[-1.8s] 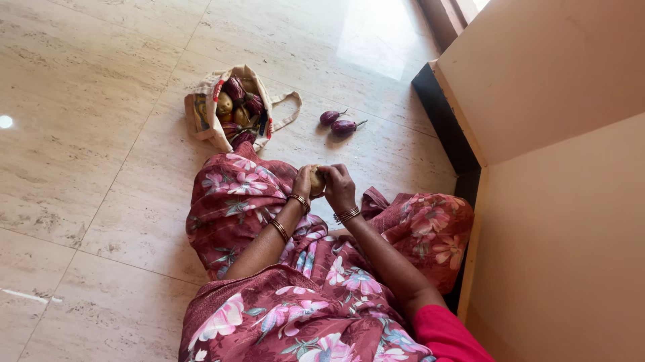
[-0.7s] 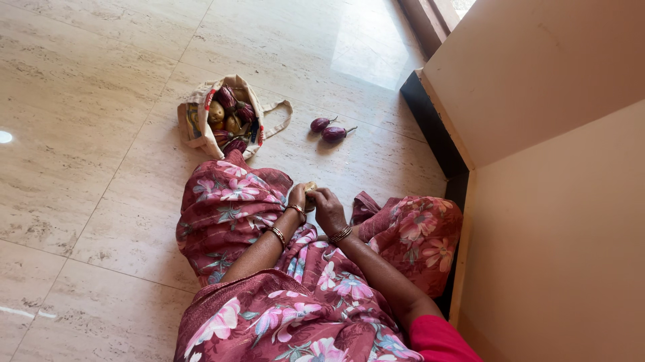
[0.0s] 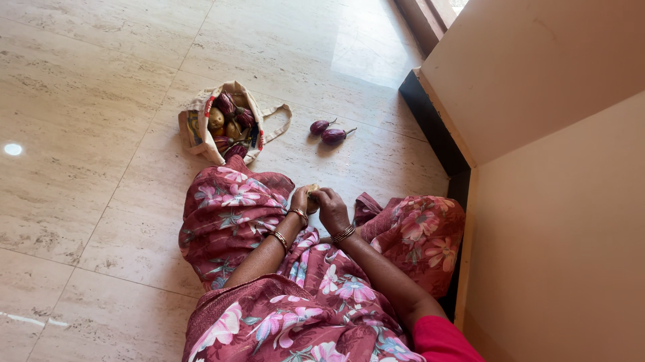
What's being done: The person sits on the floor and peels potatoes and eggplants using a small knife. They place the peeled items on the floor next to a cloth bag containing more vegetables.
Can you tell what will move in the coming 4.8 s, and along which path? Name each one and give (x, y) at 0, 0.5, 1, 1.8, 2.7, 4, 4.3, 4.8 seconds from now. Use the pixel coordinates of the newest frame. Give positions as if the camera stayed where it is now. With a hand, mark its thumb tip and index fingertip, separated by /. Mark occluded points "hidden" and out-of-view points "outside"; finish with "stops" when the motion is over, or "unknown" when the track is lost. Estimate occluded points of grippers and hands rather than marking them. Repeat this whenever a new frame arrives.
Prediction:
right hand: (321, 199)/(315, 193) (321, 199)/(316, 190) (326, 189)/(321, 184) (323, 196)/(319, 190) (326, 193)/(322, 187) (330, 187)/(327, 181) (321, 200)/(316, 193) (329, 189)/(325, 184)

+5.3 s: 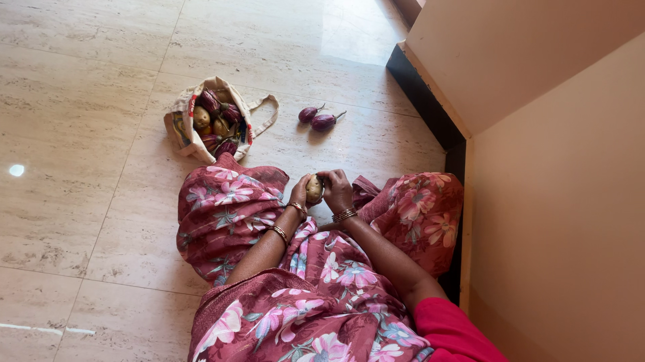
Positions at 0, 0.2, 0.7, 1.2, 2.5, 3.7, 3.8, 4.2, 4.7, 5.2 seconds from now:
right hand: (324, 179)/(321, 175) (322, 184)/(317, 180) (325, 179)/(322, 174) (325, 181)/(321, 176) (327, 180)/(323, 176) (321, 185)/(315, 181) (319, 191)/(313, 186) (323, 182)/(319, 177) (323, 179)/(321, 171) (324, 175)/(320, 169)

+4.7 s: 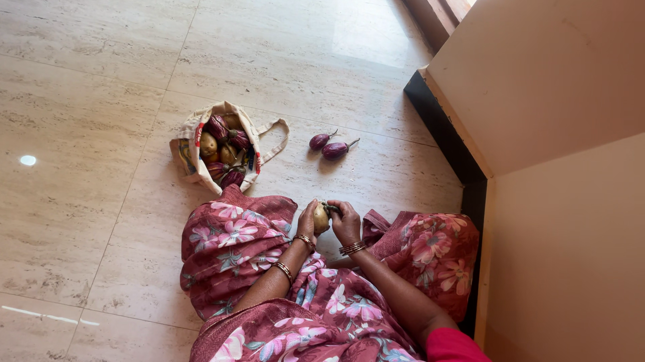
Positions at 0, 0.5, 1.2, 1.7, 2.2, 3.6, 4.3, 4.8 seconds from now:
small dark green peeling tool: (330, 208) (331, 206) (326, 215) (322, 221) (328, 215) (327, 214) (332, 215) hidden
right hand: (332, 210)/(330, 202) (333, 206)/(329, 200) (327, 221)/(321, 217) (330, 224)/(324, 219) (332, 215)/(328, 210) (333, 212)/(326, 208) (334, 214)/(330, 207) (327, 224)/(319, 219)

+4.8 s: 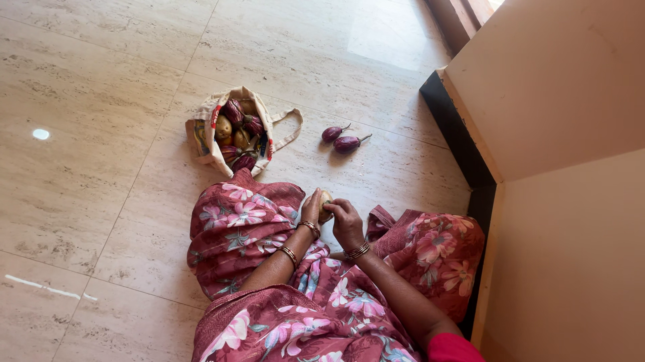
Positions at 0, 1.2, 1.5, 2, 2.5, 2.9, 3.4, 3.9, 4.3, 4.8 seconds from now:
yellow-brown potato: (324, 205) (316, 200) (314, 200) (315, 205) (318, 209) (311, 193) (312, 194) (309, 199) stops
small dark green peeling tool: hidden (322, 198) (321, 204) (325, 206) (321, 202) (314, 187) (313, 182) (310, 192) (308, 199) (311, 198)
left hand: (316, 189)/(323, 193) (304, 183)/(319, 187) (299, 184)/(316, 187) (309, 189)/(317, 193) (311, 190)/(315, 194) (304, 176)/(313, 180) (305, 176)/(314, 183) stops
right hand: (335, 211)/(327, 205) (329, 202)/(327, 197) (325, 209)/(323, 204) (328, 210)/(326, 202) (329, 203)/(323, 195) (320, 186)/(315, 180) (318, 182)/(314, 176) (313, 191)/(307, 185) (314, 199)/(306, 192) (312, 197)/(309, 189)

